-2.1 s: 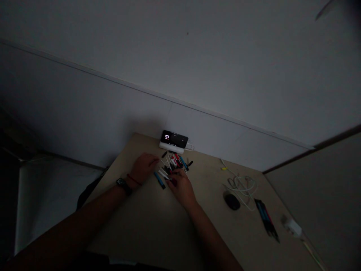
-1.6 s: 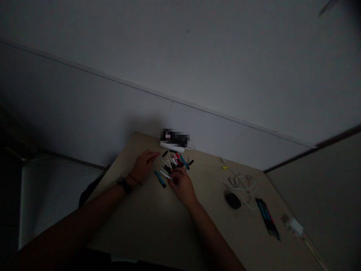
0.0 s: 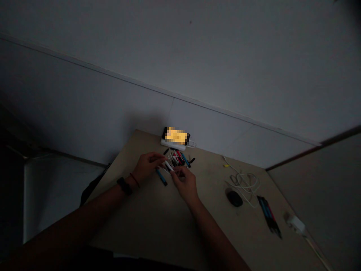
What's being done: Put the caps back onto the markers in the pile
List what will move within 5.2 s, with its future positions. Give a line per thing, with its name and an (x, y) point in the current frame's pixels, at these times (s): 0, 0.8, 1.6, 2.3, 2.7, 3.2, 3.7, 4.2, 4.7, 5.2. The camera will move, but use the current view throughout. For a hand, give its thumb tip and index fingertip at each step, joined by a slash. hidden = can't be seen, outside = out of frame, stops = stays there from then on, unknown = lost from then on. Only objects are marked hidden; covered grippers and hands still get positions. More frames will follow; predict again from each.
white marker with black end: (170, 167) (172, 167) (179, 166) (180, 165) (180, 166) (177, 167) (176, 167) (178, 167) (182, 163) (183, 163)
blue marker with black cap: (161, 177) (161, 177) (161, 177) (161, 177) (163, 179) (163, 179) (149, 189) (146, 191) stops
thin white ink refill: hidden hidden hidden hidden hidden hidden (166, 163) (165, 164) (165, 154) (165, 157)
left hand: (166, 159)/(164, 159) (167, 162)/(168, 159) (162, 162)/(167, 154) (157, 162)/(160, 157) (166, 172)/(165, 171) (165, 172)/(165, 172) (163, 173)/(163, 174) (161, 162)/(160, 163) (157, 153)/(157, 154) (158, 155)/(158, 157)
right hand: (172, 172)/(172, 172) (173, 172)/(172, 171) (176, 169)/(177, 171) (178, 168)/(179, 171) (178, 168)/(179, 170) (175, 170)/(176, 171) (174, 171)/(176, 173) (176, 170)/(177, 171) (182, 166)/(179, 162) (184, 165)/(181, 160)

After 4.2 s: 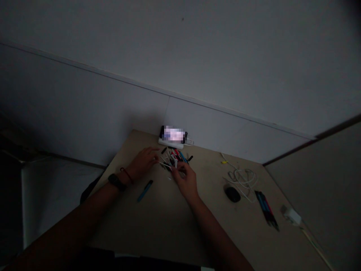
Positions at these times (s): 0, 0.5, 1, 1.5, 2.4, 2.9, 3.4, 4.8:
thin white ink refill: (163, 163) (163, 153) (163, 156) (164, 161) (163, 163) (163, 163) (163, 163) hidden
left hand: (158, 161)/(157, 162) (155, 152)/(154, 153) (156, 154)/(155, 156) (160, 161)/(160, 162) (159, 161)/(160, 163) (159, 161)/(161, 163) (160, 162)/(161, 164) (154, 160)/(155, 157)
right hand: (173, 168)/(175, 169) (180, 164)/(177, 160) (182, 163)/(178, 159) (175, 167)/(171, 163) (174, 168)/(170, 166) (175, 168)/(170, 165) (174, 168)/(170, 166) (175, 167)/(172, 164)

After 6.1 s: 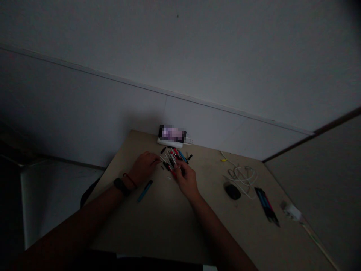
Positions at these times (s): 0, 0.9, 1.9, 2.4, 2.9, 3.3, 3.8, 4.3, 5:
left hand: (160, 162)/(160, 162) (160, 164)/(161, 163) (162, 164)/(161, 164) (163, 163)/(162, 163) (164, 160)/(164, 159) (164, 159)/(163, 158) (164, 159)/(163, 158) (165, 160)/(163, 159) (167, 164)/(166, 164)

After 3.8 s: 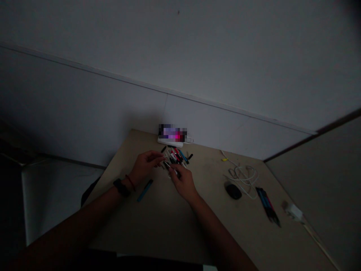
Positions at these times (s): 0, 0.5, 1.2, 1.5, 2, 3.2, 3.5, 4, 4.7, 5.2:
left hand: (164, 158)/(163, 157) (165, 159)/(163, 158) (168, 164)/(166, 163) (168, 166)/(167, 162) (169, 167)/(168, 167) (165, 161)/(165, 157) (161, 163)/(162, 158) (161, 168)/(163, 161) (156, 162)/(157, 155) (155, 161)/(155, 159)

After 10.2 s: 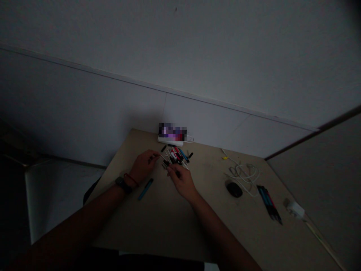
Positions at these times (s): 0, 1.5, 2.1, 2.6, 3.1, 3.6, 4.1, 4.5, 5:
white marker with black end: (173, 169) (173, 168) (183, 169) (185, 168) (188, 168) (186, 169) (185, 169) (183, 171) (180, 171)
left hand: (159, 157)/(160, 158) (162, 157)/(163, 155) (162, 162)/(163, 162) (162, 163)/(164, 163) (159, 162)/(160, 163) (160, 163)/(161, 165) (163, 165)/(165, 160) (166, 170)/(171, 167) (165, 169)/(169, 167)
right hand: (168, 169)/(167, 175) (168, 167)/(167, 174) (183, 159)/(179, 161) (189, 155)/(183, 156) (189, 157)/(188, 161) (187, 158)/(185, 162) (186, 157)/(182, 162) (183, 158)/(180, 164) (180, 159)/(177, 166)

